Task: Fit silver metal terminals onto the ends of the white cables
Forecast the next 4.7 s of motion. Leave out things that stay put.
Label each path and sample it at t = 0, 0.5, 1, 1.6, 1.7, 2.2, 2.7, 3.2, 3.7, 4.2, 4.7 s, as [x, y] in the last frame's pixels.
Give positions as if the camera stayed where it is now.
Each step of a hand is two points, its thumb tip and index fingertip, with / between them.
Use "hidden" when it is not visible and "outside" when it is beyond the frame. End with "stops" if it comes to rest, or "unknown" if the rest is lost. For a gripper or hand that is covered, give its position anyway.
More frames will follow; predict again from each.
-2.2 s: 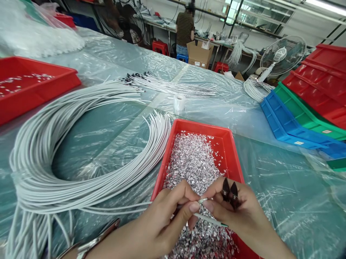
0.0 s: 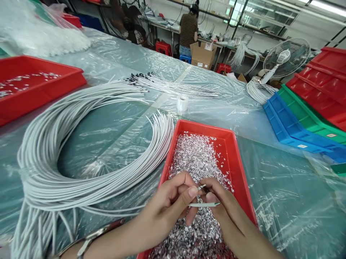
small dark metal snips: [208, 191] [211, 193] [215, 198] [212, 201] [212, 201] [207, 197] [225, 195] [230, 195] stops
pair of white cables: [197, 201] [198, 204] [199, 209] [204, 214] [204, 214] [196, 208] [200, 212] [203, 218] [204, 220] [204, 212] [203, 211]
left hand: [199, 187]/[194, 203] [199, 189]/[193, 204] [198, 196]/[193, 210] [192, 206]/[197, 214] [192, 205]/[198, 214] [189, 198]/[192, 209] [198, 199]/[196, 213] [204, 205]/[195, 221] [204, 208]/[196, 224] [200, 204]/[199, 217] [197, 206]/[199, 217]
right hand: [207, 197]/[195, 195] [209, 203]/[196, 187] [209, 207]/[197, 191] [206, 213]/[196, 192] [205, 211]/[197, 190] [204, 206]/[196, 192] [201, 207]/[203, 199] [203, 217]/[208, 211] [205, 219]/[209, 215] [202, 212]/[208, 207] [202, 209]/[209, 211]

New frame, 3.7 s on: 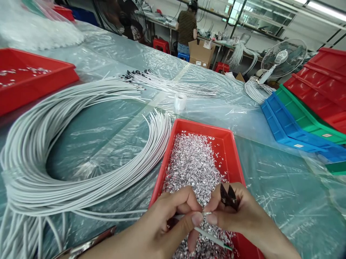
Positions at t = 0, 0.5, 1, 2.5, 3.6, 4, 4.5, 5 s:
small dark metal snips: [229, 199] [231, 199] [231, 199] [229, 195] [229, 197] [227, 197] [235, 170] [229, 170]
pair of white cables: [202, 224] [202, 216] [201, 215] [200, 210] [198, 210] [200, 232] [202, 232] [188, 186]
left hand: [202, 212]/[194, 228] [198, 207]/[197, 220] [194, 209]/[197, 220] [199, 200]/[196, 218] [201, 195]/[198, 217] [206, 214]/[199, 237] [206, 221]/[207, 231] [188, 186]/[193, 201]
right hand: [202, 223]/[207, 219] [199, 215]/[207, 211] [200, 213]/[207, 214] [204, 200]/[207, 206] [204, 207]/[205, 208] [203, 204]/[202, 209] [217, 170]/[219, 174] [216, 164]/[225, 180]

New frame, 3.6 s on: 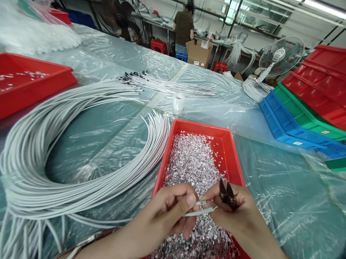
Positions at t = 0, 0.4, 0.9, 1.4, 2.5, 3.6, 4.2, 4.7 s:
small dark metal snips: [227, 196] [225, 196] [233, 169] [228, 169] [244, 150] [243, 149] [238, 187] [225, 209]
pair of white cables: [197, 209] [199, 231] [201, 232] [186, 186] hidden hidden hidden hidden
pair of white cables: hidden hidden hidden hidden hidden [167, 139] [200, 182] [194, 212]
left hand: [199, 194]/[197, 217] [205, 214]/[198, 236] [205, 220]/[207, 230] [186, 185]/[191, 201] outside [175, 150]/[173, 148] [194, 199]/[198, 214] [199, 211]/[201, 229]
right hand: [203, 206]/[204, 207] [202, 204]/[201, 208] [215, 169]/[218, 173] [214, 163]/[224, 179] [237, 152]/[237, 151] [232, 149]/[231, 146] [215, 187]/[208, 175] [197, 207]/[198, 210]

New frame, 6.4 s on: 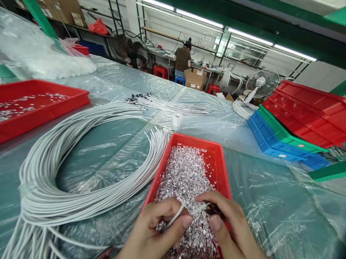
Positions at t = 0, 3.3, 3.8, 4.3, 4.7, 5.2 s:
small dark metal snips: [214, 210] [221, 212] [227, 218] [224, 212] [226, 214] [222, 210]
pair of white cables: [187, 211] [189, 218] [189, 222] [191, 219] [190, 214] [190, 212]
left hand: [188, 212]/[178, 237] [188, 216]/[184, 246] unknown
right hand: [205, 218]/[197, 200] [194, 232]/[198, 224] [199, 235]/[205, 230] [199, 241]/[206, 226] [200, 220]/[201, 222] [198, 217]/[203, 222]

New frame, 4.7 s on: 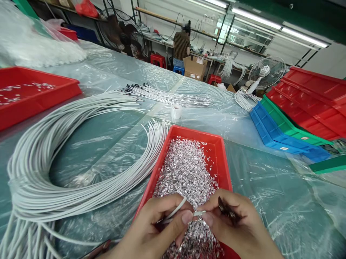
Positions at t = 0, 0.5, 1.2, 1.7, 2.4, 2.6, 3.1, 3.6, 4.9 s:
small dark metal snips: [228, 211] [224, 207] [221, 207] [224, 204] [223, 204] [223, 203] [222, 202] [220, 202] [228, 192]
pair of white cables: [189, 210] [190, 209] [190, 208] [190, 208] [193, 212] [193, 213] [192, 214] [192, 216] [187, 224]
left hand: [192, 210]/[185, 235] [192, 211]/[191, 221] [191, 207]/[183, 231] [189, 210]/[185, 232] [193, 210]/[186, 238] [195, 210]/[186, 236] [196, 211]/[186, 234] [194, 212]/[187, 237] [197, 225]/[200, 230]
right hand: [200, 217]/[201, 219] [198, 213]/[203, 218] [196, 216]/[200, 216] [196, 219]/[200, 218] [202, 227]/[205, 221] [202, 228]/[206, 221] [201, 232]/[205, 225] [198, 227]/[204, 227] [205, 200]/[206, 204]

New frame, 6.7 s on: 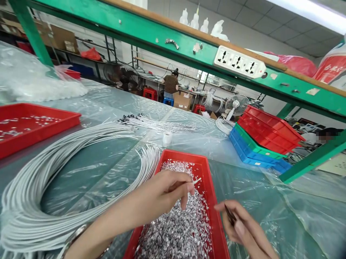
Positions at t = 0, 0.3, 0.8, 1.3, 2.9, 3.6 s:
small dark metal snips: hidden [206, 196] [203, 195] [202, 194] [220, 190] [221, 216]
pair of white cables: [194, 182] [197, 191] [198, 194] [198, 193] [196, 192] [199, 204]
left hand: [194, 183]/[187, 206] [196, 192]/[192, 214] [198, 194]/[187, 218] [194, 191]/[191, 213] [198, 193]/[189, 216] [198, 200]/[198, 222]

